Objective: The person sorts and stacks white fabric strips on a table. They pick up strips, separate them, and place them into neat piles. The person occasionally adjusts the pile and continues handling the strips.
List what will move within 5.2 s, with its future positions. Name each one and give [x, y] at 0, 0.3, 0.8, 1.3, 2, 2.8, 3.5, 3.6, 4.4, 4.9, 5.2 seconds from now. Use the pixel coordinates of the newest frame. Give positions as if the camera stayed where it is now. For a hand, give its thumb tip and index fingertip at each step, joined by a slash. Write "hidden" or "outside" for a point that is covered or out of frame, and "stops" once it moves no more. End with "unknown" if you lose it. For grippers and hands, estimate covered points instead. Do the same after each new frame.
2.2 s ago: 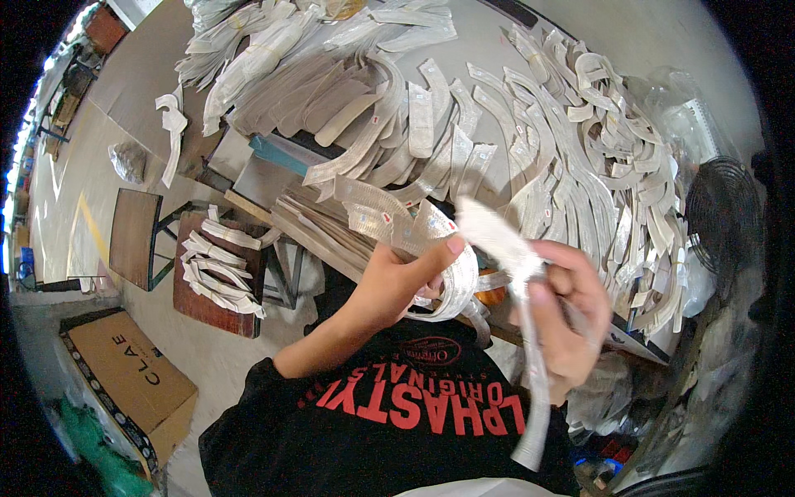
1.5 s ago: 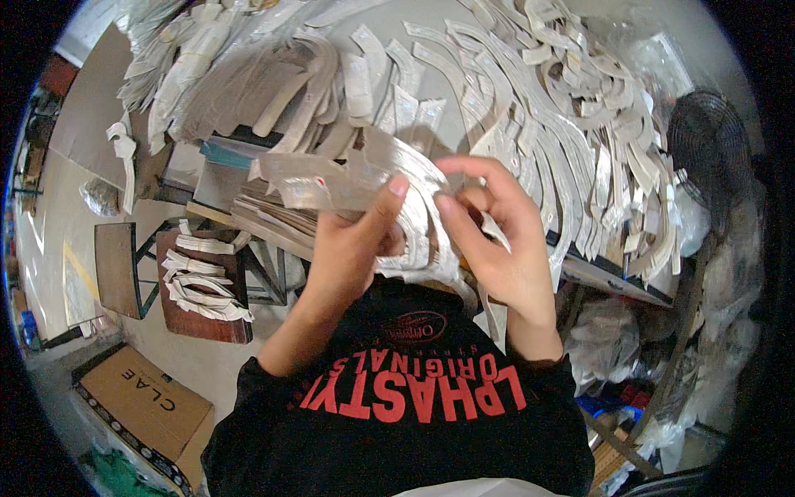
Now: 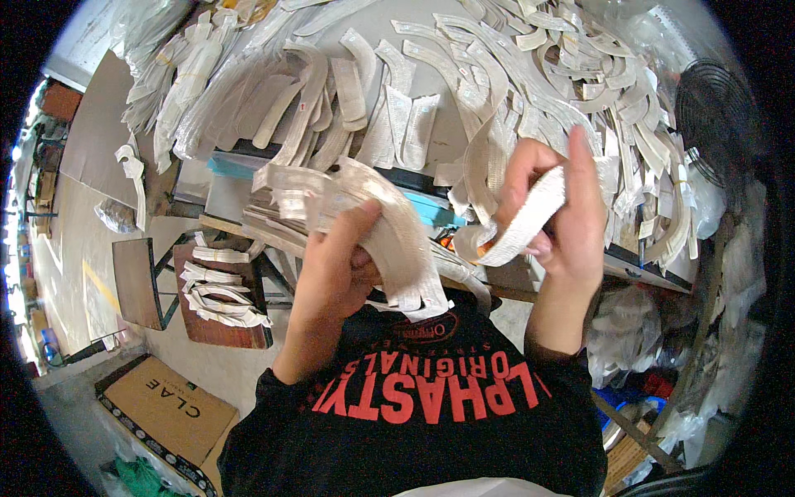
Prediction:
bunch of curved white fabric strips: [373, 214] [404, 226] [400, 212] [399, 218] [381, 225] [347, 278] [347, 244] [354, 232] [356, 175] [356, 190] [367, 193]
long white fabric strip with red tag: [537, 209] [496, 192] [457, 238] [457, 196] [420, 233] hidden hidden hidden hidden hidden hidden
curved white strips with red tag: hidden hidden hidden hidden hidden [466, 240] hidden hidden [545, 118] [566, 88] [565, 84]
short curved white fabric strip: hidden hidden hidden hidden hidden [527, 324] [595, 84] [570, 131] [598, 167] [606, 100] [601, 91]
left hand: [362, 202]/[368, 217] [406, 210]/[401, 232] [384, 189]/[386, 224] [358, 197]/[391, 199] [396, 225]/[396, 215] [376, 275]/[376, 264] [351, 225]/[354, 225] [350, 215]/[359, 212] [409, 177]/[404, 157] [416, 183]/[412, 165] [426, 191]/[422, 160]
right hand: [581, 125]/[516, 198] [516, 125]/[492, 168] [496, 247]/[502, 231] [526, 212]/[523, 201] [623, 249]/[599, 267] [476, 292]/[471, 276] [574, 83]/[553, 58] [532, 131]/[507, 102] [560, 151]/[563, 132] [566, 104]/[565, 91] [567, 100]/[565, 89]

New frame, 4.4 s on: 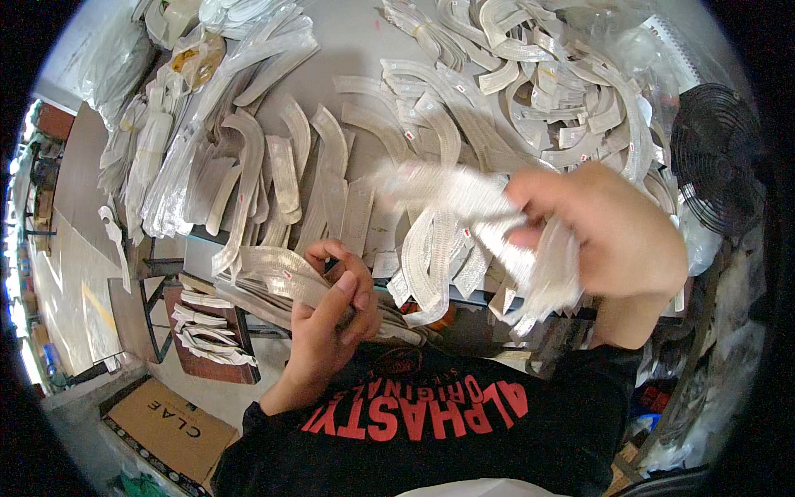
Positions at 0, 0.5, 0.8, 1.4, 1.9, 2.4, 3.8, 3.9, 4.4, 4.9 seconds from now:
bunch of curved white fabric strips: [292, 276] [298, 283] [312, 281] [370, 287] [355, 278] [341, 255] [362, 257] stops
curved white strips with red tag: [497, 205] [534, 150] [535, 141] [545, 142] [558, 140] [496, 171] [459, 124] [458, 124] [482, 139] [507, 135]
short curved white fabric strip: [555, 267] [585, 164] [581, 148] [568, 133] [585, 133] [509, 183] [475, 150] [474, 150] [491, 174] [516, 169]
left hand: [344, 276]/[342, 249] [358, 272]/[354, 251] [370, 277]/[369, 240] [430, 312]/[427, 244] [416, 300]/[404, 239] [398, 262]/[399, 225] [414, 268]/[420, 244] stops
right hand: [510, 247]/[517, 222] [532, 173]/[534, 153] [536, 162]/[536, 145] [538, 146]/[541, 120] [554, 144]/[556, 119] [512, 194]/[504, 169] [481, 161]/[453, 95] [477, 159]/[449, 92] [515, 179]/[468, 110] [536, 174]/[510, 118]

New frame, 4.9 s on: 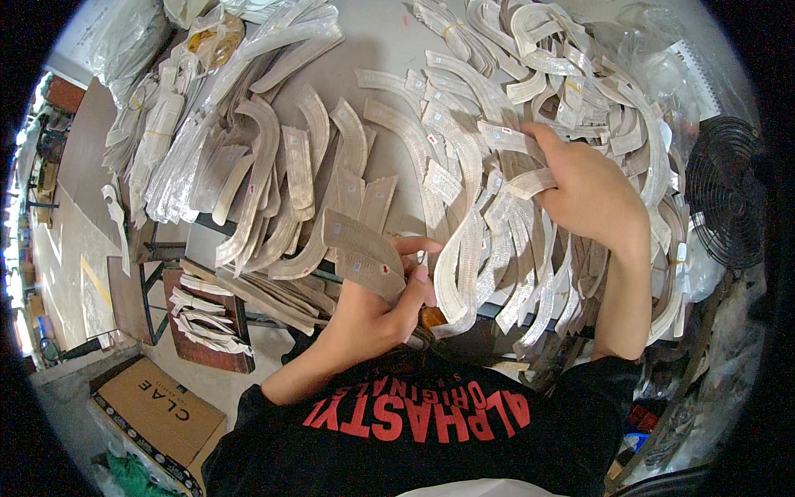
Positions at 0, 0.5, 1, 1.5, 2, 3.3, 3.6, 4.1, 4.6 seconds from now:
curved white strips with red tag: [528, 147] [529, 201] [532, 198] [527, 182] [545, 176] [534, 186] [530, 196] [529, 170] [504, 165]
short curved white fabric strip: [534, 183] [548, 230] [544, 227] [538, 218] [558, 210] [540, 216] [534, 227] [544, 197] [551, 191]
left hand: [424, 272]/[431, 252] [432, 268]/[424, 263] [409, 270]/[402, 266] [411, 270]/[406, 264] [407, 269]/[401, 259] [414, 268]/[407, 258] [414, 261]/[407, 252] stops
right hand: [554, 190]/[533, 130] [572, 231]/[512, 187] [575, 227]/[519, 186] [564, 218]/[504, 158] [569, 207]/[518, 150] [557, 218]/[512, 173] [551, 222]/[506, 177] [559, 201]/[533, 153] [564, 209]/[555, 178]

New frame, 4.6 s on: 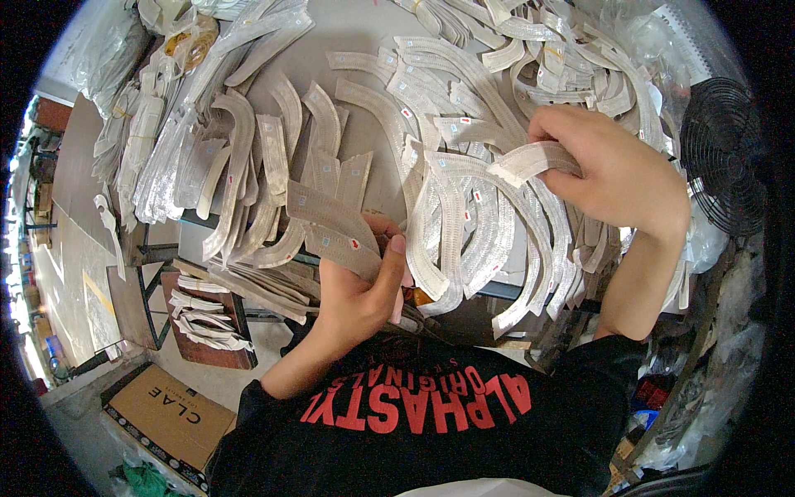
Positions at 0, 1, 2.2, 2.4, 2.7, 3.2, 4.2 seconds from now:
bunch of curved white fabric strips: [343, 234] [338, 231] [336, 230] [344, 226] [345, 229] [345, 226] [417, 202]
short curved white fabric strip: [537, 158] [496, 149] [486, 202] [484, 203] [494, 217] [480, 182] hidden
left hand: [400, 241]/[395, 231] [397, 241]/[388, 222] [392, 239]/[386, 215] [398, 239]/[394, 216] [402, 241]/[402, 222] [399, 242]/[400, 216] [390, 308]/[385, 231]
right hand: [552, 176]/[540, 144] [523, 170]/[520, 137] [516, 198]/[516, 177] [518, 195]/[519, 178] [534, 205]/[536, 190] [518, 222]/[515, 205] [467, 256]/[459, 224]

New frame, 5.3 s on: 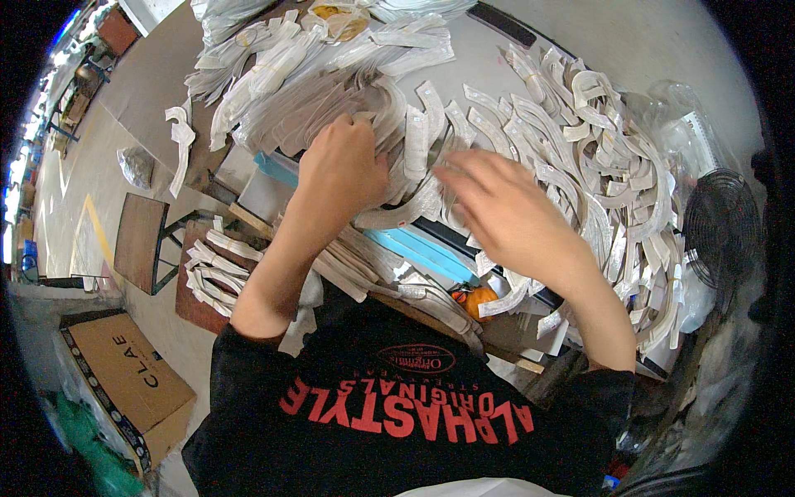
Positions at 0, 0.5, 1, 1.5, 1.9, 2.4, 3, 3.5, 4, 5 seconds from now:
bunch of curved white fabric strips: [429, 193] [405, 185] [396, 191] [393, 199] stops
stack of beige fabric strips: [383, 122] [384, 114] [258, 113] [373, 232] [389, 245] [394, 249] [401, 251] [415, 256] [391, 272] [299, 287]
left hand: [380, 155]/[363, 137] [372, 146]/[359, 138] [249, 133]/[270, 125] [358, 272]/[359, 222] [360, 268]/[375, 244] [386, 278]/[380, 236] [393, 284]/[381, 236] [399, 291]/[396, 245] [310, 266]/[322, 230] [304, 327]/[324, 295]
right hand: [467, 206]/[448, 170] [430, 207]/[417, 173] [426, 200]/[413, 170] [385, 287]/[383, 236] [402, 271]/[404, 238] [402, 276]/[410, 239] [412, 276]/[415, 246] [412, 281]/[420, 253] [415, 288]/[425, 272] [312, 326]/[313, 282]

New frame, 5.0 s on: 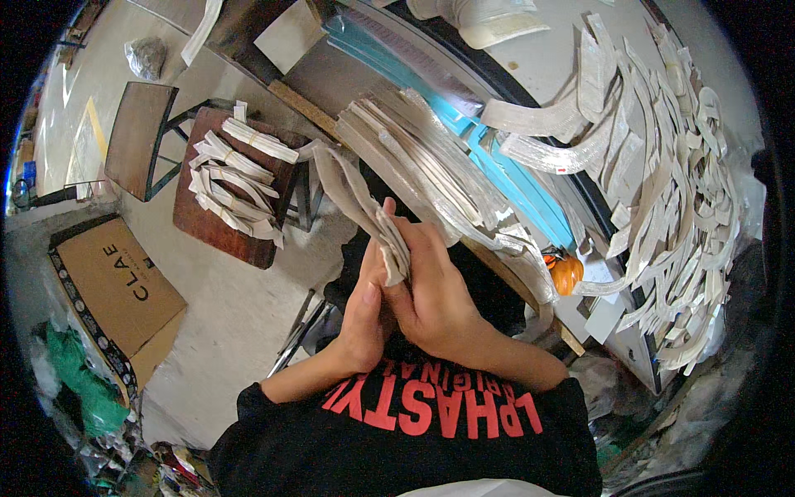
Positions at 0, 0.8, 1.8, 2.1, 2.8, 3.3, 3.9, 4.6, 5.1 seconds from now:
stack of beige fabric strips: [370, 217] [337, 237] [346, 172] [347, 171] [347, 173] [359, 186] [324, 207] [267, 216] [455, 260]
bunch of straight white strips: hidden hidden [430, 136] [438, 136] [435, 136] [518, 191] [521, 184] [505, 191] [502, 190]
left hand: [370, 278]/[389, 225] [343, 234]/[366, 218] [386, 159]/[352, 142] [389, 160]/[351, 144] [386, 161]/[357, 151] [358, 153]/[372, 157] [328, 171]/[341, 177] [273, 190]/[276, 175] [421, 268]/[460, 224]
right hand: [380, 275]/[392, 211] [384, 260]/[388, 236] [422, 168]/[428, 162] [429, 166]/[434, 162] [436, 176]/[432, 158] [520, 227]/[522, 198] [542, 247]/[546, 212] [527, 235]/[532, 215] [529, 235]/[531, 215]

